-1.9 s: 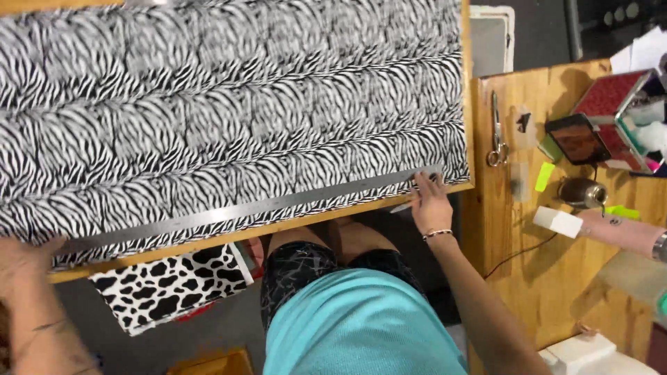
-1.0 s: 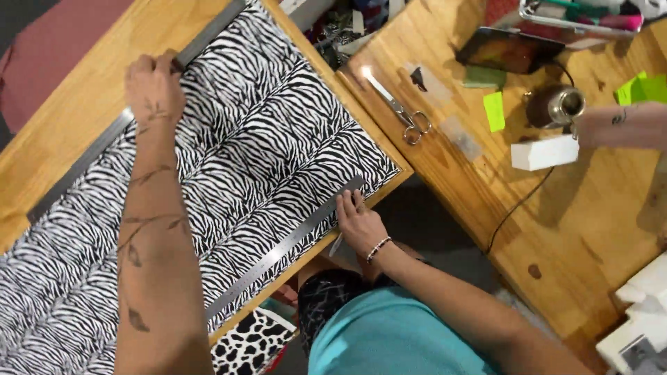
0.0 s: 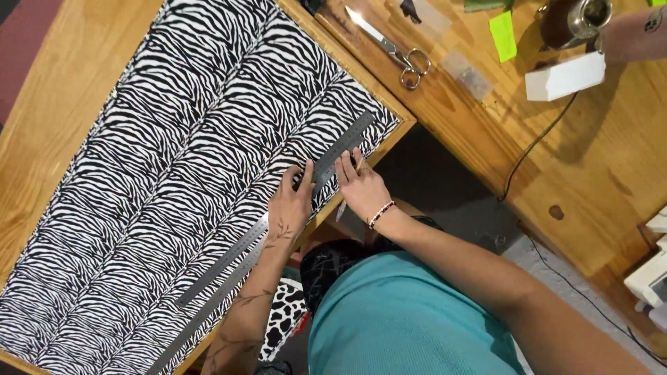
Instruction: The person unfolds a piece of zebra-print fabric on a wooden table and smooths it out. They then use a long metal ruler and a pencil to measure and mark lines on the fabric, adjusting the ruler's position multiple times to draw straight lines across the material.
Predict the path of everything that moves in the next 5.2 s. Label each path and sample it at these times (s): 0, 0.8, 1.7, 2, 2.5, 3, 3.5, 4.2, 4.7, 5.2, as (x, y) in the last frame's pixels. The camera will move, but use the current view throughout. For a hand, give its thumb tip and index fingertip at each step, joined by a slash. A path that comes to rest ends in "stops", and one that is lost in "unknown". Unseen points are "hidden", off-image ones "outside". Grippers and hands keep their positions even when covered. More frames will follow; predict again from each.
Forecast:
short metal ruler: (279, 206) (286, 202) (287, 200) (286, 199) (286, 196) (293, 193) (294, 193) (294, 191) (291, 190) (297, 186)
orange pen with clear cap: (350, 187) (351, 188) (352, 188) (355, 190) (391, 147) (412, 126) (395, 132) (393, 132) (391, 136) (424, 66)
left hand: (312, 183)/(311, 160) (313, 181)/(324, 163) (312, 181)/(326, 164) (311, 180)/(326, 162) (307, 180)/(324, 161) (306, 179)/(324, 163) (313, 186)/(327, 165) (319, 179)/(324, 161) (369, 137)/(368, 116) (374, 133)/(372, 112)
right hand: (347, 176)/(337, 159) (348, 176)/(338, 160) (349, 179)/(338, 160) (352, 184)/(339, 160) (374, 141)/(365, 129) (400, 117)/(394, 101) (375, 130)/(367, 121) (379, 127)/(367, 119) (380, 125)/(370, 120) (397, 88)/(399, 85)

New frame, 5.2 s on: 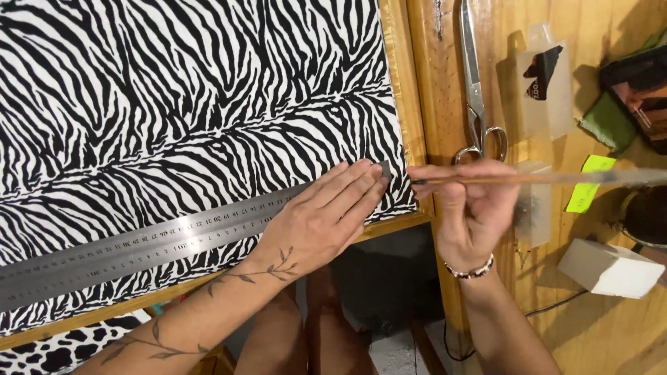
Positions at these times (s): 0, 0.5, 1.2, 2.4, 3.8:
long metal ruler: (31, 292) (31, 292) (31, 292) outside outside
short metal ruler: (185, 227) (183, 225) (183, 229) (80, 262) outside
orange pen with clear cap: (532, 179) (485, 206) (480, 207) (368, 237) (250, 251)
left hand: (366, 210)/(385, 179) (371, 212)/(387, 178) (371, 213)/(386, 178) (182, 277)/(167, 259) outside
right hand: (456, 178)/(463, 175) (406, 178)/(412, 178) (406, 180)/(409, 183) (330, 219)/(323, 194) (227, 264)/(202, 225)

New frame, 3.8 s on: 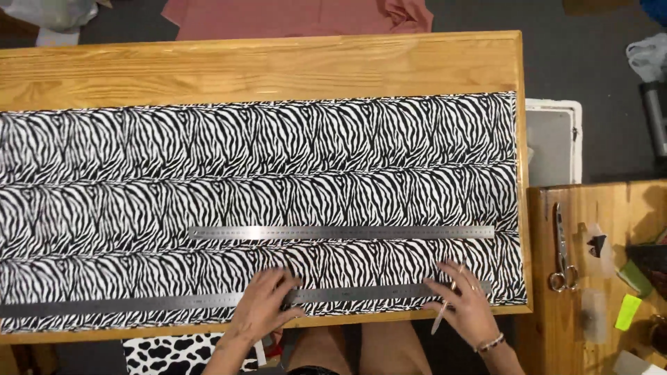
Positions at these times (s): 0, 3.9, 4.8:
long metal ruler: (208, 301) (1, 116) (34, 106)
left hand: (310, 314)/(303, 282) (35, 113)/outside (45, 110)/outside

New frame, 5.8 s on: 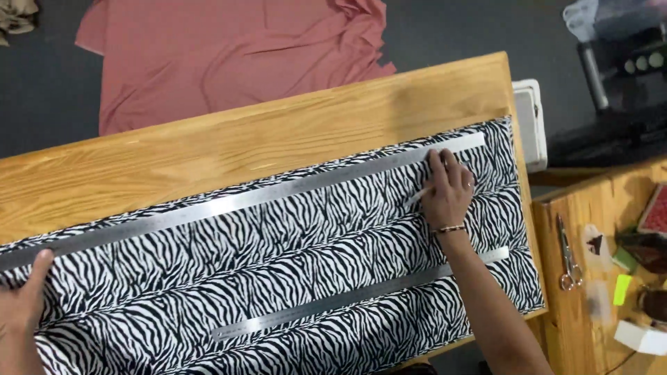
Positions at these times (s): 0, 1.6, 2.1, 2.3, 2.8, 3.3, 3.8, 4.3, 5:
long metal ruler: (214, 208) (243, 178) (212, 192) (219, 191) (215, 184) (218, 196) (239, 189) (231, 200) (231, 200)
short metal ruler: (363, 294) (363, 294) (363, 294) (363, 294) (363, 294) (363, 294) (351, 279) (315, 179) (361, 163)
orange pen with clear cap: (432, 187) hidden hidden hidden hidden hidden (441, 180) (453, 174) (457, 181)
left hand: (48, 251)/(10, 266) (17, 263)/outside outside (0, 271)/outside (42, 247)/outside (402, 275)/(395, 252) (408, 271)/(414, 250) (378, 166)/(359, 182) (431, 135)/(410, 144)

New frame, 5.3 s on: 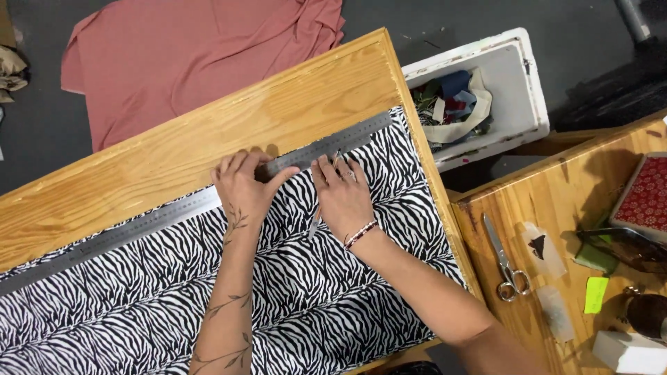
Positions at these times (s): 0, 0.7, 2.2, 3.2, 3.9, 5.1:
left hand: (295, 167)/(269, 161) (289, 178)/(305, 164) (282, 172)/(302, 169) (175, 216)/(171, 205) (168, 213)/(170, 206) (310, 167)/(317, 151)

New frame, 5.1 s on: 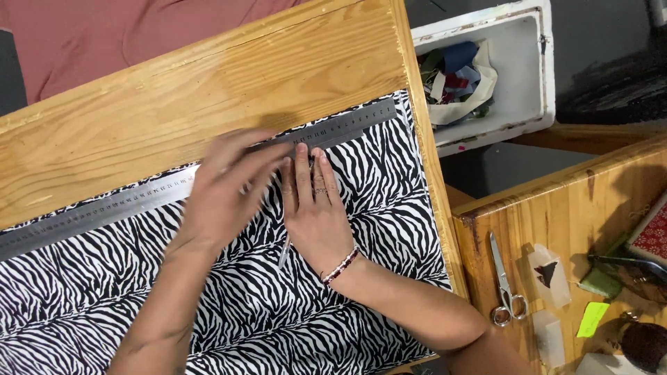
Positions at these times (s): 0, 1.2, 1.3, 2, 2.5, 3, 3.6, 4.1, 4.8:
short metal ruler: (188, 179) (208, 166) (206, 169) (207, 165) (207, 165) (208, 162) (206, 165) (176, 200) (146, 225)
orange pen with clear cap: (297, 214) (348, 267) (411, 245) (470, 115) (461, 113) (451, 119) (519, 116) (492, 128) (342, 196)
left hand: (275, 164)/(285, 143) (372, 127)/(386, 116) (371, 126)/(387, 116) (376, 127)/(391, 115) (375, 128)/(390, 114) (375, 126)/(389, 113) (368, 134)/(389, 116) (297, 198)/(295, 169) (276, 251)/(279, 236)
right hand: (293, 199)/(288, 165) (340, 249)/(321, 207) (414, 266)/(365, 191) (426, 105)/(430, 110) (419, 101)/(423, 109) (416, 97)/(415, 106) (465, 95)/(458, 97) (461, 114)/(435, 124) (328, 209)/(344, 199)

